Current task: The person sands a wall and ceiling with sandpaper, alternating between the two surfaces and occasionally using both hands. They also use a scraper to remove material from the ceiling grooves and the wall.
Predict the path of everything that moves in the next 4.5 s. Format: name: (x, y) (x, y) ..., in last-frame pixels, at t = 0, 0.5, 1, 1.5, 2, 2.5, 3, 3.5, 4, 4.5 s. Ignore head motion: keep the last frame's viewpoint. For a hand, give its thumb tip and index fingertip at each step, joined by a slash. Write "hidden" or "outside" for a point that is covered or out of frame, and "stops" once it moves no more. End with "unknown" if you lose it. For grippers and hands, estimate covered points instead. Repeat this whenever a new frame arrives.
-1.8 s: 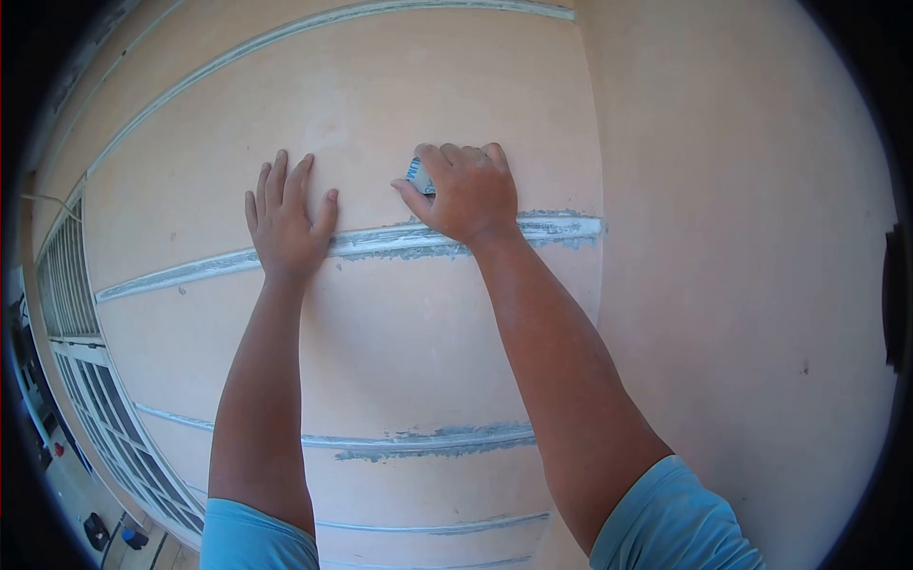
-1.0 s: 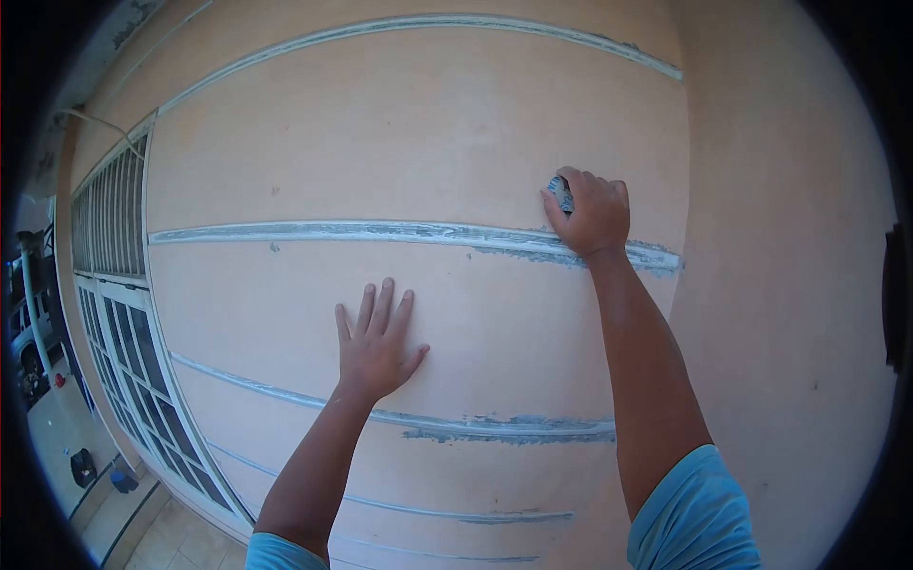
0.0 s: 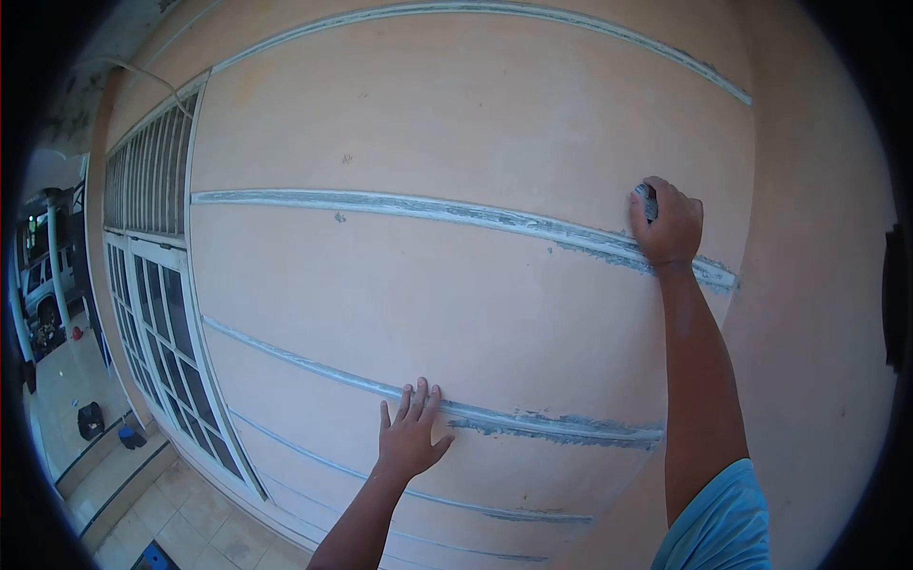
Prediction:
folded sandpaper with blue print: (648, 201) (647, 202) (646, 202) (624, 303) (627, 303) (636, 295) (625, 301) stops
left hand: (451, 438)/(434, 387) (456, 488)/(439, 446) (463, 566)/(459, 541) (548, 410)/(563, 383) (652, 275)/(656, 246) (615, 270)/(626, 245) (562, 300)/(556, 251) (507, 371)/(505, 335) (484, 390)/(485, 360) (482, 389)/(483, 360)
right hand: (635, 196)/(647, 183) (637, 195)/(651, 189) (634, 202)/(650, 196) (610, 311)/(627, 294) (612, 307)/(630, 298) (614, 306)/(630, 299) (607, 309)/(624, 294) (607, 308)/(626, 296) (613, 307)/(629, 301) (616, 305)/(629, 300)

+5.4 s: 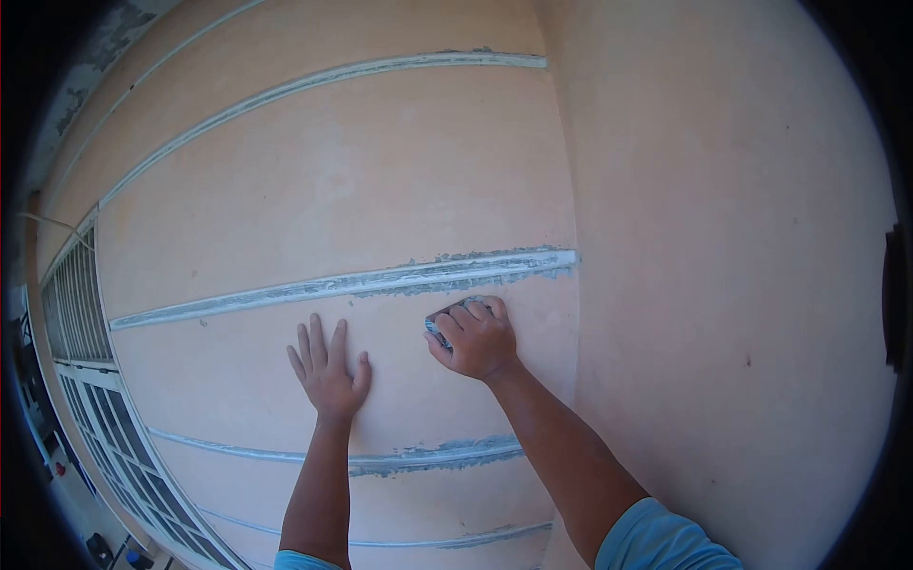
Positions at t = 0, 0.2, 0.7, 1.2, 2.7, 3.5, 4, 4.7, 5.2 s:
folded sandpaper with blue print: (445, 323) (443, 324) (442, 324) (444, 325) (527, 120) (524, 116) (522, 122) stops
left hand: (359, 356)/(341, 324) (357, 356)/(339, 325) (356, 369)/(341, 335) (359, 394)/(345, 363) (353, 396)/(340, 369) (355, 396)/(340, 371) unknown
right hand: (435, 332)/(444, 326) (433, 332)/(443, 327) (432, 331)/(443, 327) (433, 333)/(442, 325) (505, 84)/(495, 45) (499, 84)/(489, 42) (499, 86)/(487, 48) (497, 85)/(463, 50) (499, 88)/(475, 48)

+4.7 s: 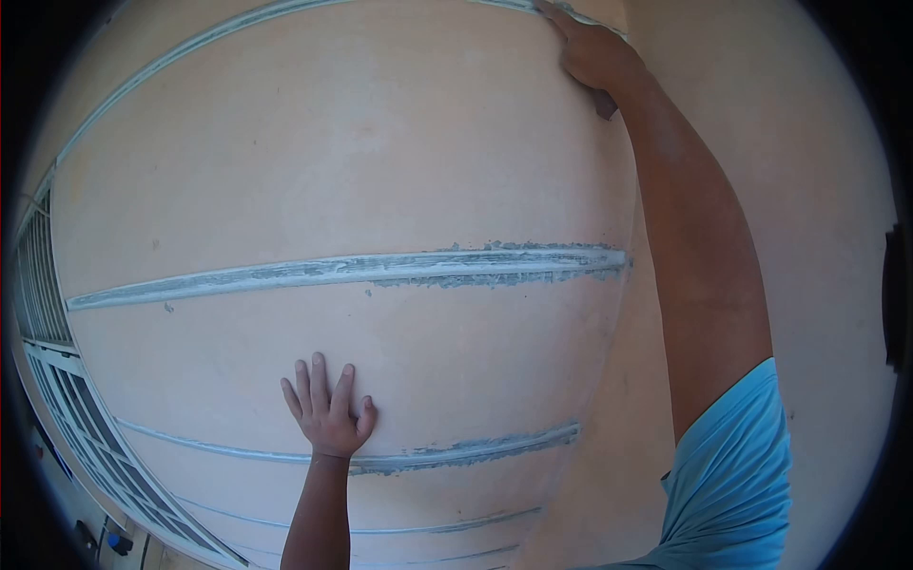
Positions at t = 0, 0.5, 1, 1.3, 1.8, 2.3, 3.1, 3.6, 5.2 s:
folded sandpaper with blue print: (603, 101) (600, 101) (596, 99) (595, 101) (598, 89) (589, 90) (541, 3) (516, 3) (507, 6)
right hand: (592, 53)/(553, 0) (594, 57)/(567, 3) (582, 49)/(592, 11) (580, 48)/(585, 9) (591, 38)/(586, 8) (588, 49)/(581, 18) (561, 11)/outside (543, 14)/(538, 4) (530, 11)/(535, 4)

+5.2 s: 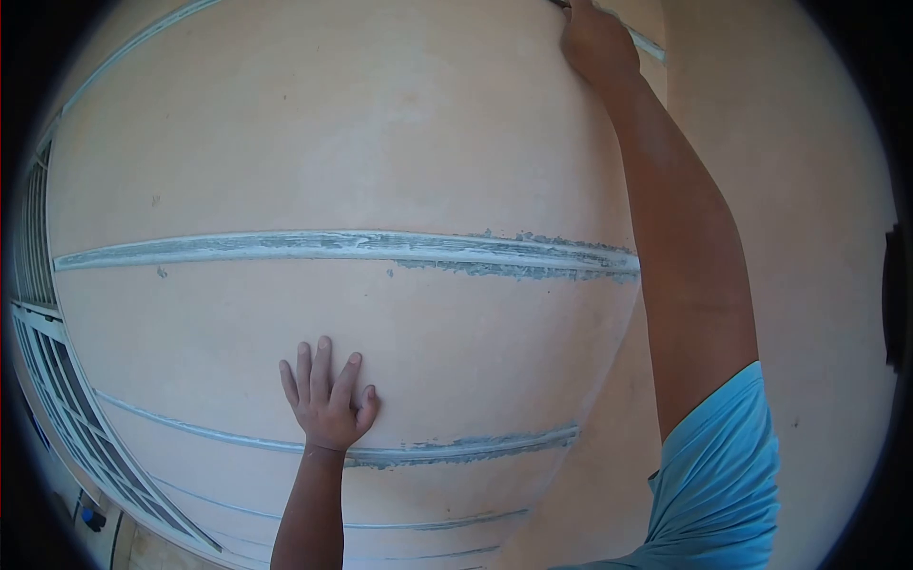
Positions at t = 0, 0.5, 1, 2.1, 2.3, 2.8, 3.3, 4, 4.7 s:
folded sandpaper with blue print: (561, 4) (547, 2) (593, 59) (598, 98) stops
right hand: (584, 12)/(587, 7) (565, 2)/outside (586, 76)/(590, 61) (597, 127)/(595, 100) (592, 126)/(597, 100) (592, 127)/(595, 98) (596, 130)/(601, 99) stops

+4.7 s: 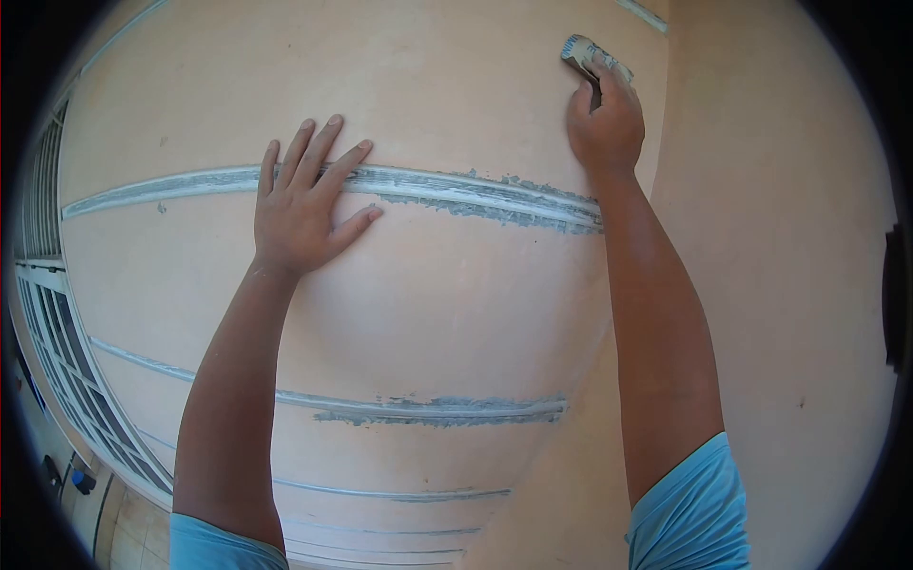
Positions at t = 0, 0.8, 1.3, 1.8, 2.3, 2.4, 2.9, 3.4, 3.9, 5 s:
folded sandpaper with blue print: (592, 61) outside outside outside outside outside outside outside outside outside
left hand: (368, 205)/(364, 143) (366, 206)/(361, 148) (362, 203)/(358, 148) (359, 201)/(357, 148) (358, 201)/(355, 149) (358, 201)/(354, 149) (356, 200)/(353, 148) stops
right hand: (587, 85)/(595, 62) outside outside outside outside outside outside outside outside outside

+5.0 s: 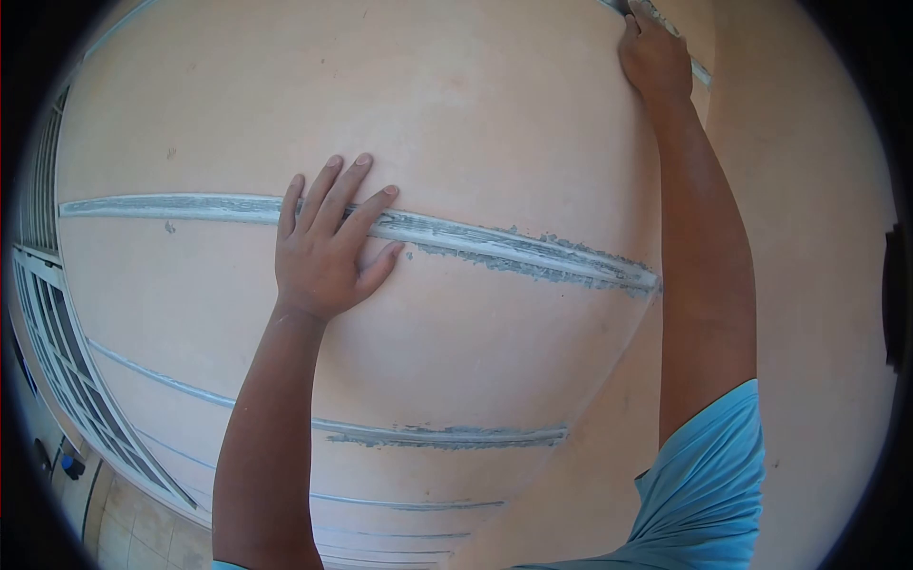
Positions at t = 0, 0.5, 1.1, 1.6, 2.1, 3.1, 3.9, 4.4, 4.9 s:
folded sandpaper with blue print: (646, 14) (649, 15) (664, 28) (616, 53) (580, 269) (541, 346) (539, 346) (543, 380) (492, 316)
left hand: (386, 242)/(388, 193) (385, 237)/(387, 189) (383, 239)/(386, 190) (379, 234)/(386, 188) (385, 232)/(391, 188) (377, 464)/(353, 414) (343, 511)/(323, 475) (337, 365)/(313, 316) (328, 366)/(309, 323)
right hand: (639, 13)/(639, 9) (638, 28)/(639, 17) (668, 44)/(661, 44) (599, 73)/(595, 53) (565, 289)/(564, 258) (526, 370)/(527, 349) (523, 368)/(525, 348) (531, 400)/(533, 381) (495, 345)/(492, 319)

